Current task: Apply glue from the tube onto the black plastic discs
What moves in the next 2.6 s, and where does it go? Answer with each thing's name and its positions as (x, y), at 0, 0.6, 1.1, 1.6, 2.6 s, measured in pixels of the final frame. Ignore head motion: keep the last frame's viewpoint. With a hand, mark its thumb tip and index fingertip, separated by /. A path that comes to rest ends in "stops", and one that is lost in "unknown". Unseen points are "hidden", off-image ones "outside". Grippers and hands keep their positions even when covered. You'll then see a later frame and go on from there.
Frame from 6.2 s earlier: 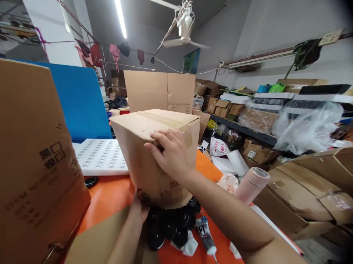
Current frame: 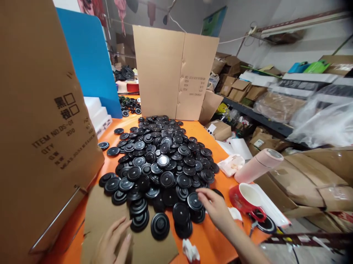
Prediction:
pile of black plastic discs: (161, 169) (161, 169) (160, 162) (156, 147) (158, 168)
left hand: (127, 236)/(131, 222) (144, 253)/(147, 227) (113, 185)/(111, 178) (114, 176)/(110, 171) (125, 177)/(122, 169)

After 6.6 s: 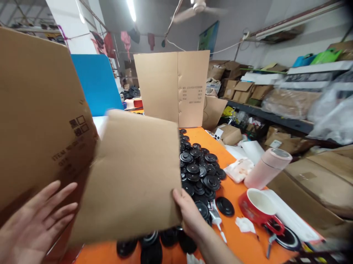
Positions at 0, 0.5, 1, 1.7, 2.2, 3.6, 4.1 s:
flat cardboard sheet: (135, 176) (173, 143) (169, 145) stops
silver glue tube: (214, 213) (214, 213) (214, 213) (215, 215) (217, 218) (211, 234) (210, 236)
right hand: (174, 188)/(168, 185) (185, 147)/(182, 146) (190, 147)/(190, 147) (210, 213)/(213, 207) (213, 213)/(219, 226) (204, 226)/(199, 230) (204, 228)/(198, 231)

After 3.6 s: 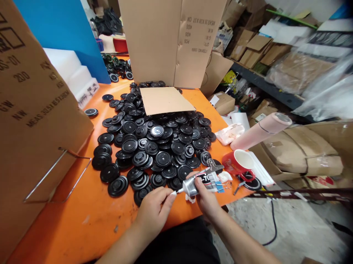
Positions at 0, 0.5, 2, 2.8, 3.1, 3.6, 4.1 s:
silver glue tube: (201, 183) (199, 184) (204, 177) (200, 176) (222, 161) (205, 172) (201, 173)
left hand: (173, 196)/(175, 199) (174, 195)/(175, 202) (183, 192)/(183, 205) (176, 194)/(174, 208) (169, 193)/(169, 206) (171, 193)/(173, 204) (178, 192)/(179, 201)
right hand: (195, 177)/(188, 180) (194, 179)/(188, 180) (205, 168)/(203, 166) (206, 162)/(203, 165) (227, 152)/(224, 155) (207, 159)/(202, 165) (202, 161)/(197, 167)

